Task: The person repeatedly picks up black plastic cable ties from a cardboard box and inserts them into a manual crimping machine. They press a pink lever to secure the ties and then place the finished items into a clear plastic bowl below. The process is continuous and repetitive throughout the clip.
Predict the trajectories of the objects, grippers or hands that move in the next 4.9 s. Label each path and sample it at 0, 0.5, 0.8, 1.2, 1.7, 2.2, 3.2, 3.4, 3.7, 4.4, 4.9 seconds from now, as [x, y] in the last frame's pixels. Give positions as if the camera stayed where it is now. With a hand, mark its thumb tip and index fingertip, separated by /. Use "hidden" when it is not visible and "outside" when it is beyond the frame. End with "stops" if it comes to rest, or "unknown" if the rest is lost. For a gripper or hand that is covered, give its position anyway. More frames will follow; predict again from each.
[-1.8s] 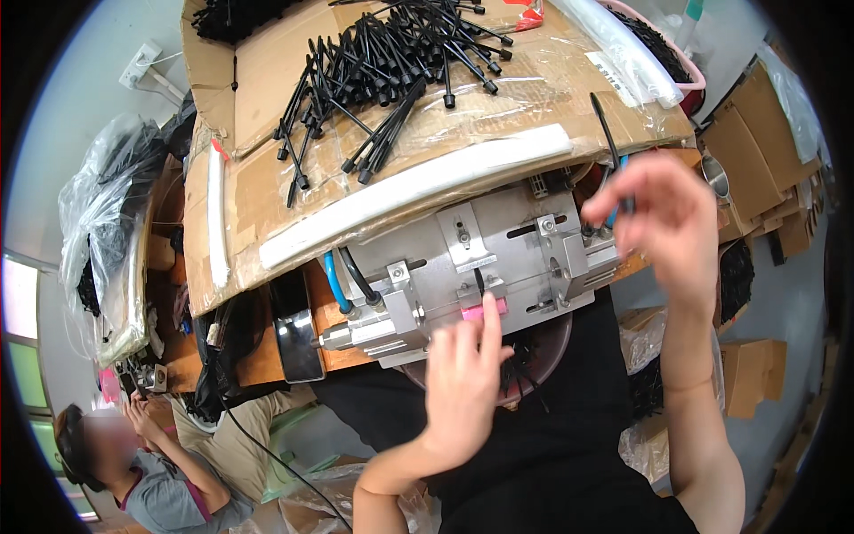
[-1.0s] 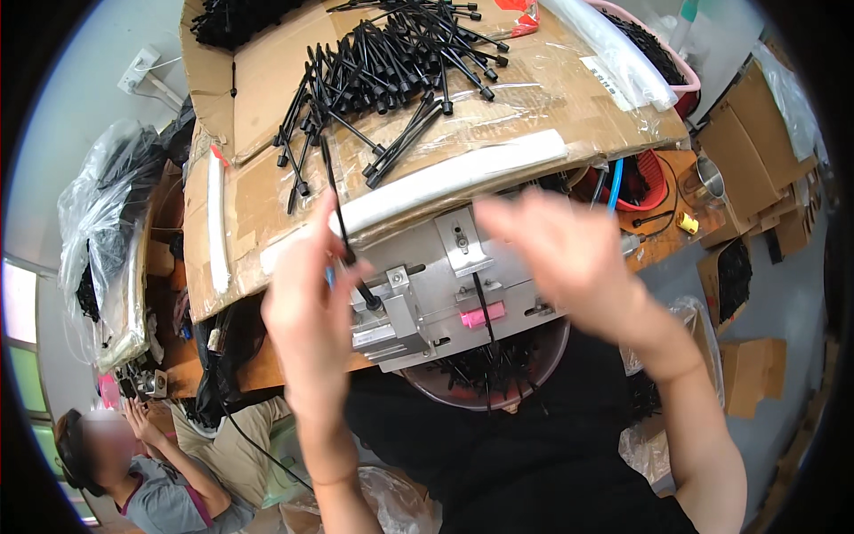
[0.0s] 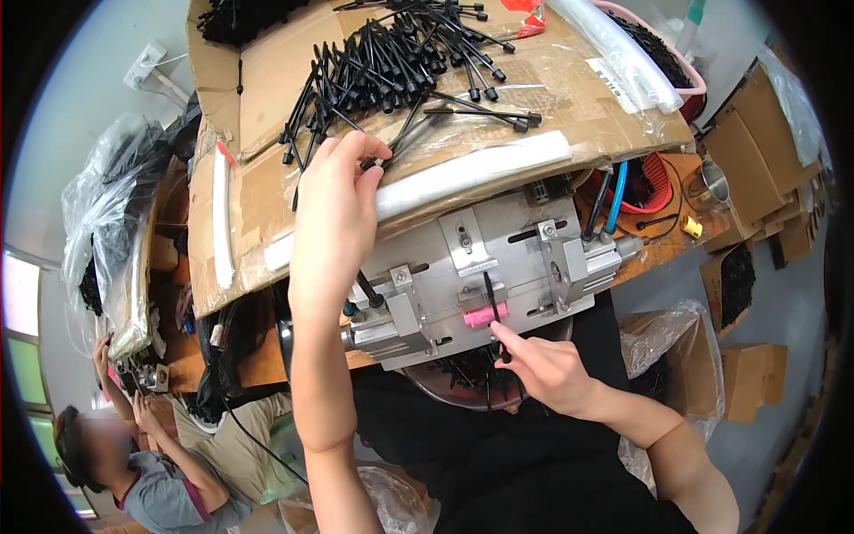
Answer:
black cable tie: [400, 133] [432, 246] [488, 304] [483, 300] hidden hidden hidden hidden hidden hidden hidden
black cable tie: hidden hidden [453, 93] [587, 130] [483, 304] hidden hidden hidden hidden hidden hidden
black cable tie: hidden [417, 151] [417, 151] [417, 151] [397, 161] [487, 305] [482, 299] [488, 312] [488, 312] [488, 312] hidden
black cable tie: hidden hidden hidden hidden hidden hidden hidden [513, 399] [526, 407] [503, 479] [598, 367]
left hand: [368, 170]/[372, 153] [428, 333]/[425, 274] [504, 360]/[493, 312] [497, 347]/[493, 289] [375, 203]/[387, 180] [490, 368]/[492, 316] [491, 364]/[493, 309] [432, 376]/[433, 341] [484, 386]/[501, 374] [233, 445]/[263, 444] [589, 400]/[586, 373]
right hand: [504, 360]/[494, 320] [535, 162]/[508, 122] [455, 93]/[451, 85] [604, 190]/[580, 135] [494, 363]/[486, 318] [499, 105]/[495, 80] [496, 352]/[491, 345] [521, 408]/[513, 403] [538, 423]/[525, 427] [514, 478]/[505, 475] [601, 363]/[603, 356]

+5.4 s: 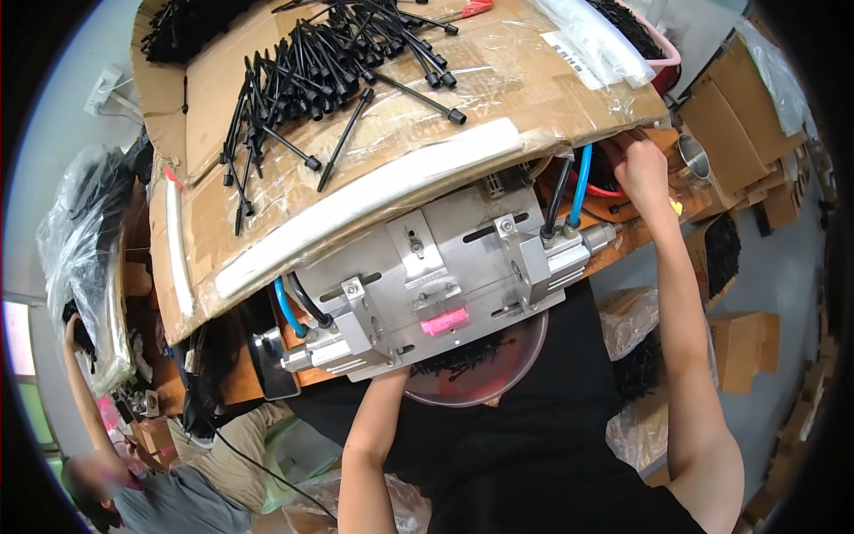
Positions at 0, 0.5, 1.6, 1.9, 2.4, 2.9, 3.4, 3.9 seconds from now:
black cable tie: [290, 146] [290, 146] [408, 310] [445, 306] hidden hidden hidden hidden
black cable tie: hidden hidden [452, 24] [580, 56] [465, 312] [442, 319] hidden hidden
black cable tie: [420, 97] [420, 97] [420, 97] [420, 97] [420, 97] [347, 266] [448, 305] [440, 308]
black cable tie: hidden hidden [410, 85] [410, 85] [410, 85] [410, 85] [452, 80] [527, 264]
left hand: [420, 289]/[411, 268] [513, 375]/[512, 371] [437, 371]/[411, 321] [461, 362]/[453, 310] [428, 196]/[397, 139] [395, 334]/[397, 313] [459, 375]/[451, 318] [455, 369]/[445, 314]
right hand: [609, 144]/[606, 133] [609, 194]/[610, 190] [491, 44]/[458, 16] [622, 128]/[596, 89] [483, 366]/[468, 322] [470, 309]/[446, 276] [469, 138]/[460, 106] [516, 326]/[519, 303]

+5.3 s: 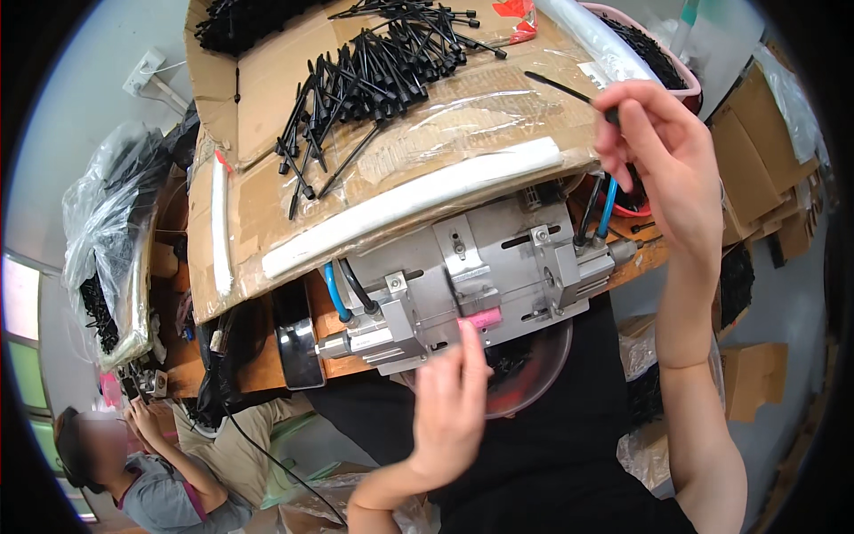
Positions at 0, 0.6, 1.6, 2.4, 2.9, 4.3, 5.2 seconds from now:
black cable tie: [455, 299] [481, 305] hidden hidden hidden hidden hidden
black cable tie: [571, 93] [571, 314] hidden hidden hidden hidden hidden
black cable tie: [350, 160] [350, 160] [446, 185] [480, 306] hidden hidden hidden
black cable tie: [480, 44] [480, 44] [493, 37] [567, 283] [483, 306] hidden hidden
black cable tie: [296, 170] [296, 170] [296, 170] [296, 170] [308, 188] [483, 303] hidden
black cable tie: hidden hidden hidden [478, 134] [478, 134] [564, 278] hidden
black cable tie: hidden hidden hidden [469, 106] [469, 106] [469, 106] [464, 264]
left hand: [473, 369]/[468, 322] [486, 360]/[491, 307] [458, 191]/[438, 175] [479, 373]/[487, 311] [316, 203]/[309, 186] [490, 365]/[484, 312] [471, 332]/[475, 276]
right hand: [618, 102]/[589, 103] [554, 332]/[562, 291] [513, 51]/[521, 39] [575, 300]/[580, 263] [500, 361]/[493, 321] [553, 357]/[559, 331] [528, 365]/[534, 319]

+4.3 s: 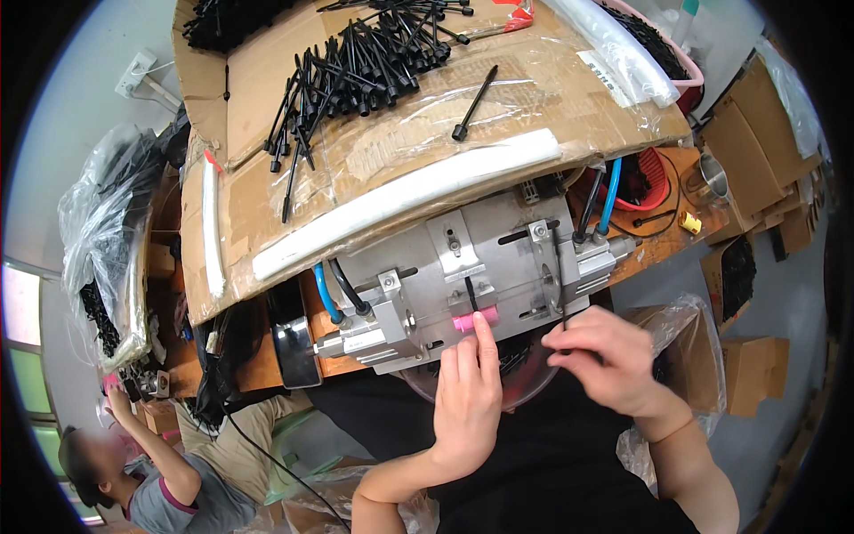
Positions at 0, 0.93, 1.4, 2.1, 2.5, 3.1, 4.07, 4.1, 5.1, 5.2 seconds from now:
black cable tie: [475, 103] [454, 266] [482, 307] hidden hidden hidden hidden hidden hidden hidden
black cable tie: hidden hidden hidden [345, 146] [280, 156] [481, 302] hidden hidden hidden hidden
black cable tie: hidden hidden hidden hidden [466, 121] [573, 2] [476, 318] [476, 318] hidden hidden
black cable tie: hidden hidden hidden hidden hidden hidden [399, 150] [383, 143] [477, 304] [480, 303]
black cable tie: hidden hidden hidden hidden hidden hidden hidden hidden [296, 136] [316, 43]
left hand: [485, 365]/[477, 312] [464, 334]/[466, 278] [492, 368]/[487, 315] [346, 160]/[353, 136] [282, 167]/[287, 143] [492, 366]/[487, 314] [407, 172]/[402, 154] [390, 167]/[386, 151] [484, 373]/[482, 319] [486, 364]/[482, 313]
right hand: [549, 359]/[554, 333] [523, 366]/[529, 319] [536, 362]/[541, 318] [468, 84]/[426, 88] [489, 138]/[453, 133] [646, 55]/[581, 13] [517, 309]/[499, 274] [526, 276]/[507, 246] [315, 130]/[315, 125] [318, 77]/[309, 50]

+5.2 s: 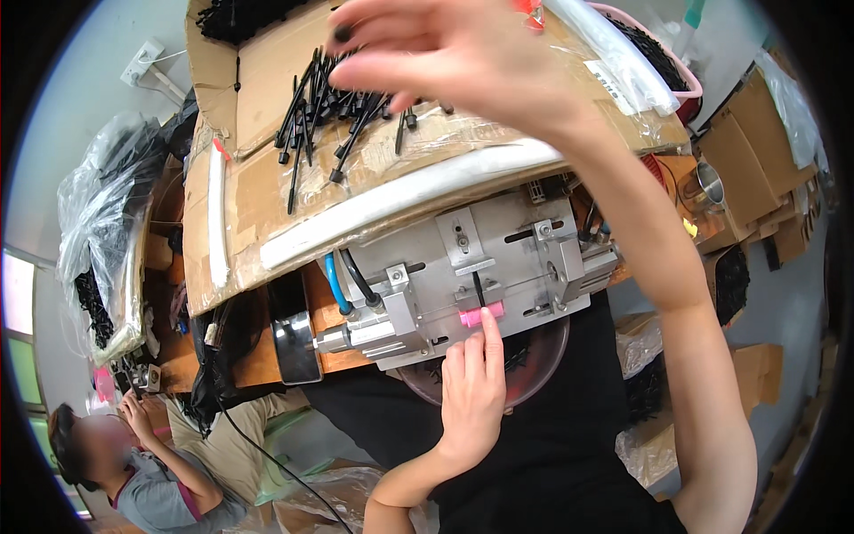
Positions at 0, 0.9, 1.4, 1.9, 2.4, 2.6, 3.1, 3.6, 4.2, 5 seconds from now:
black cable tie: [342, 33] [482, 305] hidden hidden hidden hidden hidden hidden hidden hidden
black cable tie: [355, 139] [371, 155] [484, 301] hidden hidden hidden hidden hidden hidden hidden
black cable tie: hidden hidden hidden hidden [349, 181] [330, 199] [352, 225] [485, 300] hidden hidden
black cable tie: hidden hidden hidden hidden hidden hidden [411, 157] [566, 27] [481, 306] hidden
black cable tie: hidden hidden hidden hidden hidden hidden hidden [344, 140] [329, 156] [484, 302]
left hand: [487, 363]/[485, 311] [348, 208]/[354, 188] [496, 358]/[488, 314] [346, 152]/[350, 130] [327, 238]/[330, 215] [313, 258]/[316, 236] [348, 298]/[347, 252] [494, 361]/[494, 311] [317, 184]/[321, 170] [488, 365]/[492, 307]
right hand: [343, 66]/[333, 40] [495, 363]/[486, 318] [532, 349]/[542, 299] [443, 64]/[427, 62] [416, 112]/[408, 109] [427, 116]/[419, 112] [420, 128]/[409, 136] [590, 57]/[563, 36] [493, 362]/[484, 320] [559, 302]/[569, 248]

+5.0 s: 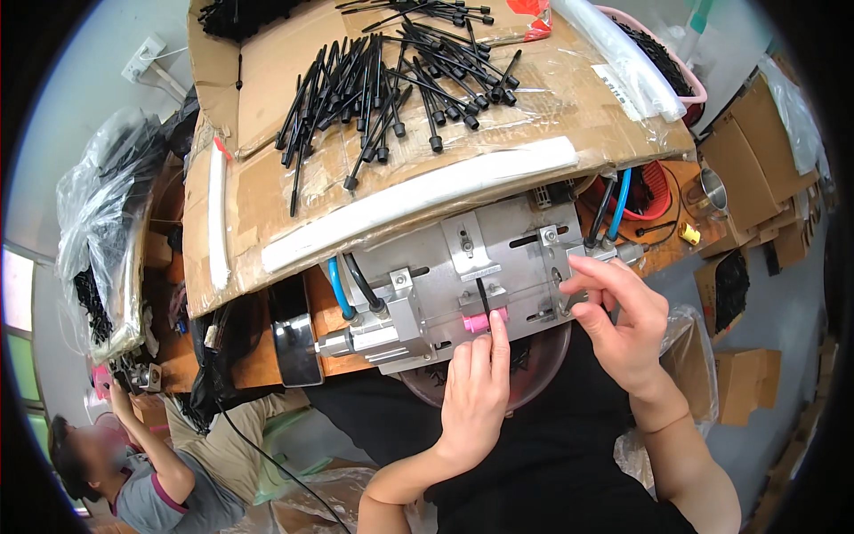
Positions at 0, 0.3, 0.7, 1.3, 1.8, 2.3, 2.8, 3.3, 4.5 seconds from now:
black cable tie: hidden hidden [386, 117] [472, 311] [484, 312] hidden hidden hidden hidden
black cable tie: hidden hidden [436, 97] [592, 81] [530, 297] [488, 308] hidden hidden hidden
black cable tie: hidden hidden hidden [355, 156] [355, 156] [332, 197] [489, 304] [483, 307] hidden
black cable tie: hidden hidden hidden [558, 128] [558, 128] [558, 128] [545, 112] [604, 260] hidden
left hand: [489, 369]/[494, 311] [486, 369]/[496, 308] [385, 136]/[387, 125] [486, 374]/[475, 324] [456, 330]/[461, 281] [330, 261]/[329, 223] [501, 360]/[495, 311] [489, 363]/[487, 314] [489, 375]/[491, 317]
right hand: [561, 308]/[572, 255] [566, 267]/[571, 224] [467, 107]/[468, 98] [624, 121]/[594, 94] [532, 355]/[533, 313] [508, 366]/[494, 321] [541, 121]/[538, 111] [591, 340]/[600, 309] [559, 312]/[568, 272]

